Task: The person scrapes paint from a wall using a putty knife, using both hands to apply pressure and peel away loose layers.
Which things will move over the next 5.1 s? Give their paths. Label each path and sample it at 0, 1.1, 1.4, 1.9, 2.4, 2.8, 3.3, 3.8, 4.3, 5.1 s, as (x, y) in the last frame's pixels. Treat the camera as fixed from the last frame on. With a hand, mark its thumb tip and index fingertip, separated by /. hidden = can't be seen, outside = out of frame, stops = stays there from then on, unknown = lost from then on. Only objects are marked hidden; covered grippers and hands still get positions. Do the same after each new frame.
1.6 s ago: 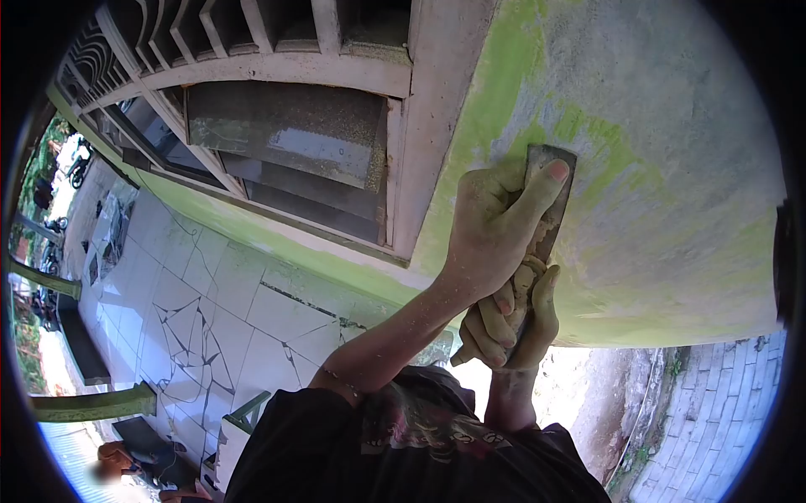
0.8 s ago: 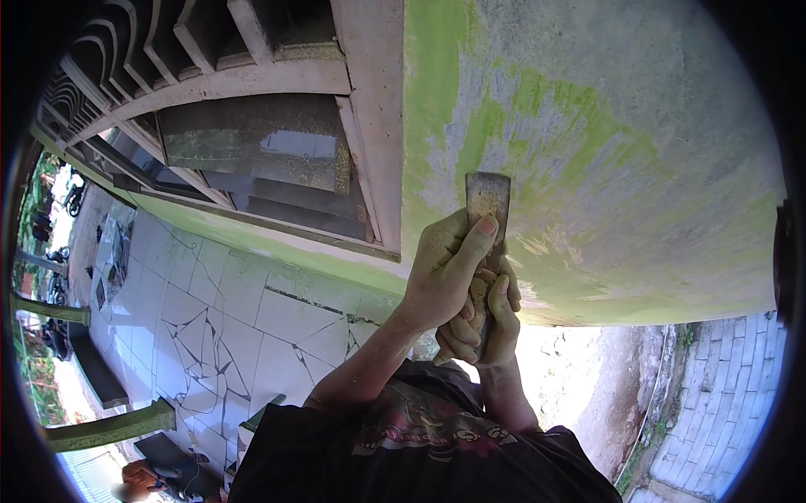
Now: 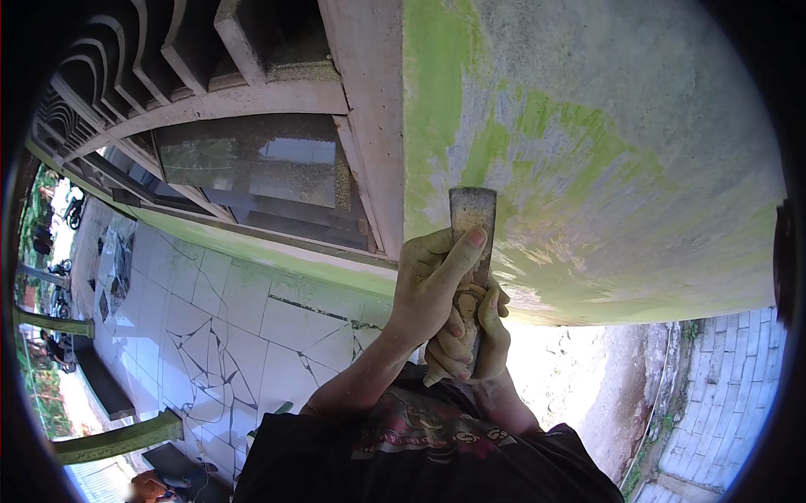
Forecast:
metal putty knife with wrapped handle: (470, 279) (463, 276) (464, 276) (466, 270) (470, 260) (473, 257) (456, 282) (455, 278) (457, 272) (468, 274)
left hand: (477, 235)/(482, 267) (473, 210)/(469, 257) (476, 215)/(470, 259) (479, 200)/(472, 251) (485, 181)/(478, 234) (488, 176)/(477, 238) (469, 214)/(459, 262) (467, 207)/(465, 250) (469, 211)/(460, 257) (484, 206)/(471, 255)
right hand: (498, 287)/(457, 321) (493, 276)/(456, 330) (498, 277)/(460, 333) (503, 271)/(460, 333) (511, 258)/(470, 327) (511, 251)/(471, 319) (491, 279)/(450, 333) (492, 270)/(450, 326) (491, 265)/(453, 327) (501, 273)/(463, 332)

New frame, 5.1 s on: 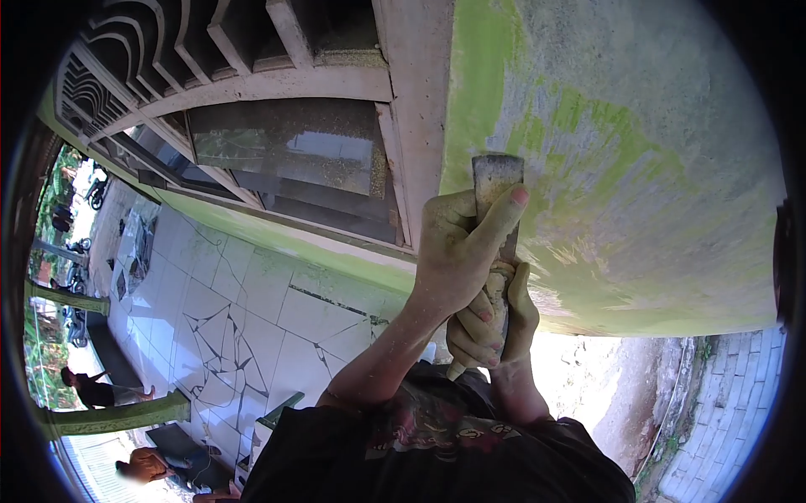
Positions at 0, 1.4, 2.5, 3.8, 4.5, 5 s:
metal putty knife with wrapped handle: (499, 259) (490, 264) (482, 249) (484, 255) (479, 267) (480, 261)
left hand: (517, 193)/(503, 240) (509, 182)/(496, 231) (505, 189)/(493, 236) (502, 200)/(490, 237) (492, 214)/(483, 250) (495, 205)/(487, 244)
right hand: (529, 262)/(490, 316) (517, 263)/(480, 320) (513, 252)/(467, 308) (511, 259)/(467, 303) (499, 270)/(471, 318) (502, 263)/(470, 312)

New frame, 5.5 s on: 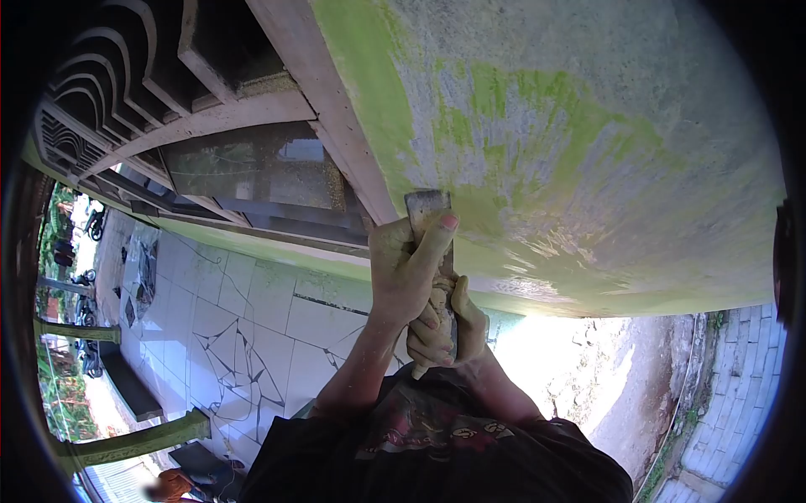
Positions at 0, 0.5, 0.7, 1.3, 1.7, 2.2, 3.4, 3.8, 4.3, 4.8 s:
metal putty knife with wrapped handle: (440, 274) (442, 283) (444, 276) (443, 284) (446, 286) (450, 278) (506, 309) (532, 307) (552, 302) (536, 299)
left hand: (449, 210)/(442, 252) (452, 223)/(443, 263) (457, 216)/(444, 260) (460, 228)/(443, 268) (464, 228)/(446, 269) (467, 218)/(449, 259) (501, 280)/(502, 269) (542, 320)/(521, 271) (568, 312)/(542, 266) (555, 317)/(525, 264)
right hand: (474, 263)/(439, 319) (469, 279)/(440, 332) (468, 276)/(440, 330) (473, 281)/(439, 331) (477, 281)/(444, 332) (478, 274)/(444, 326) (524, 314)/(494, 334) (547, 316)/(520, 294) (564, 314)/(544, 276) (547, 314)/(527, 279)

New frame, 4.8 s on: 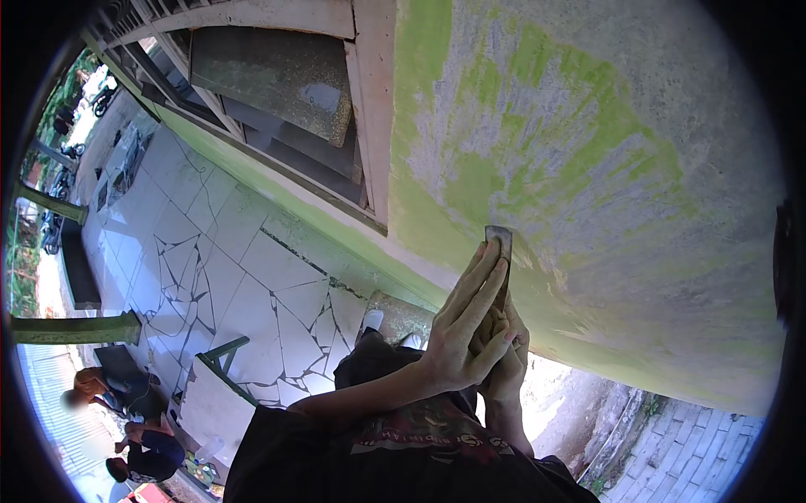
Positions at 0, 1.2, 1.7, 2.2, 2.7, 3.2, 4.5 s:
metal putty knife with wrapped handle: (496, 302) (486, 296) (477, 288) (471, 284) (471, 287) (462, 280) (460, 283)
left hand: (510, 325)/(499, 261) (495, 323)/(502, 255) (488, 315)/(494, 245) (481, 313)/(488, 238) (480, 316)/(494, 247) (467, 309)/(482, 233) (463, 313)/(479, 237)
right hand: (502, 322)/(493, 282) (488, 314)/(486, 273) (479, 311)/(481, 269) (472, 311)/(469, 268) (474, 306)/(465, 265) (464, 306)/(459, 265) (459, 312)/(462, 272)

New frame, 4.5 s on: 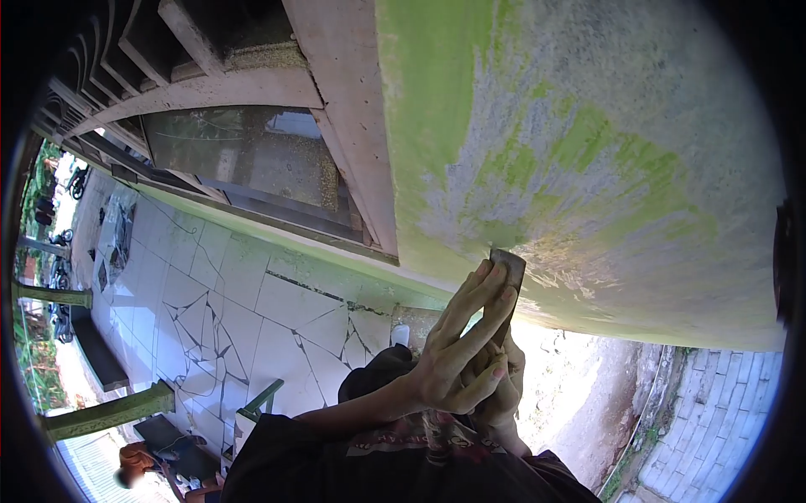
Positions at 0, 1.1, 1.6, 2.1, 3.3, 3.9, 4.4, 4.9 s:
metal putty knife with wrapped handle: (494, 329) (512, 329) (509, 325) (517, 332) (509, 331) (511, 330) (498, 322) (498, 319)
left hand: (504, 362)/(508, 291) (531, 353)/(520, 284) (528, 357)/(523, 285) (533, 361)/(536, 292) (525, 359)/(523, 286) (525, 362)/(528, 291) (520, 353)/(512, 282) (513, 358)/(515, 282)
right hand: (498, 356)/(490, 307) (520, 351)/(499, 304) (524, 332)/(504, 294) (538, 351)/(514, 293) (531, 343)/(505, 292) (532, 349)/(510, 295) (525, 338)/(503, 287) (516, 345)/(497, 287)

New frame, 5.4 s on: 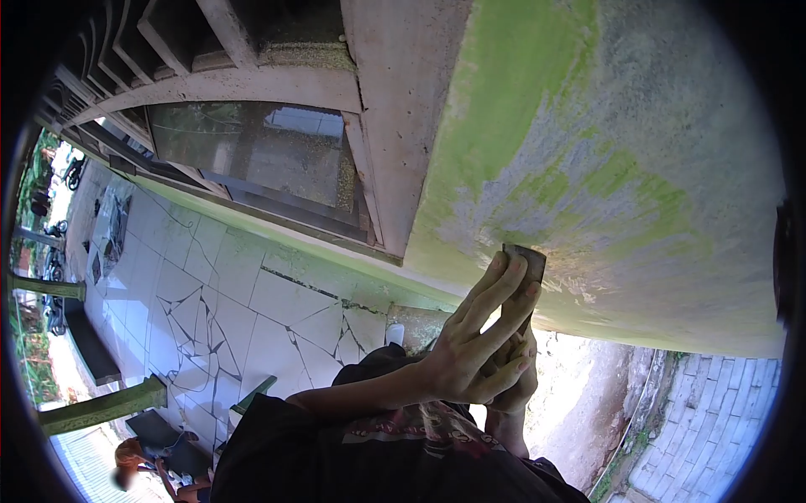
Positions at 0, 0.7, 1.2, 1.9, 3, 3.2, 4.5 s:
left hand: (524, 353)/(531, 289) (518, 355)/(535, 289) (522, 357)/(534, 286) (522, 360)/(537, 292) (520, 355)/(535, 287) (526, 358)/(541, 300) (536, 356)/(554, 303)
right hand: (533, 324)/(507, 293) (521, 347)/(489, 297) (520, 340)/(487, 287) (523, 349)/(495, 300) (521, 343)/(488, 303) (532, 347)/(497, 304) (540, 346)/(508, 298)

